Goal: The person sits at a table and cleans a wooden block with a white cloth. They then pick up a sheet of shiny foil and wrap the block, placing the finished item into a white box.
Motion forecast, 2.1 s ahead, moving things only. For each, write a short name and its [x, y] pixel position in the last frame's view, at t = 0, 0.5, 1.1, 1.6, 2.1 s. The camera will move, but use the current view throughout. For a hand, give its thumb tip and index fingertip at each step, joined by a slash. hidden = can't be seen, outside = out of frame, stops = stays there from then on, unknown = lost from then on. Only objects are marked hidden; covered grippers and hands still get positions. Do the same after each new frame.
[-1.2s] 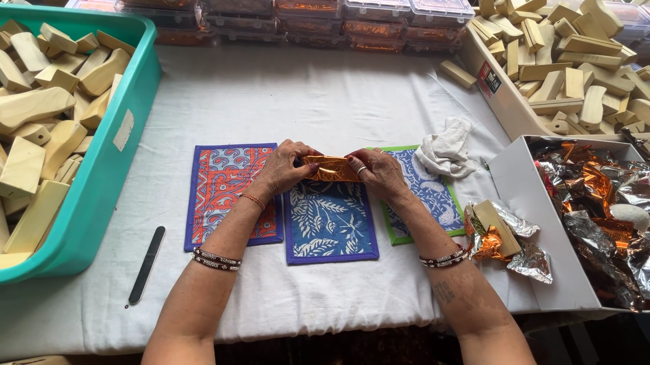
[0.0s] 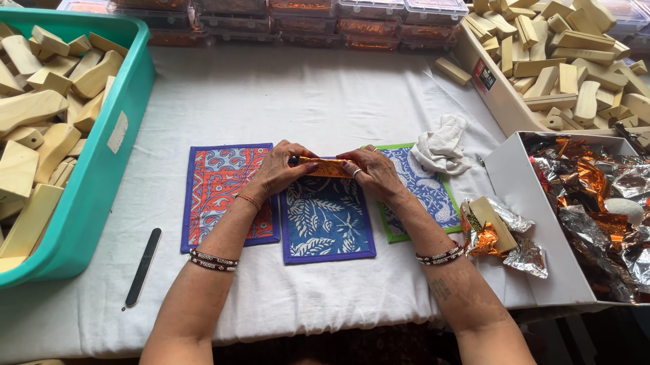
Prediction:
left hand: [318, 166]/[314, 161] [317, 166]/[319, 154] [317, 160]/[318, 150] [316, 172]/[319, 153] [310, 162]/[317, 147]

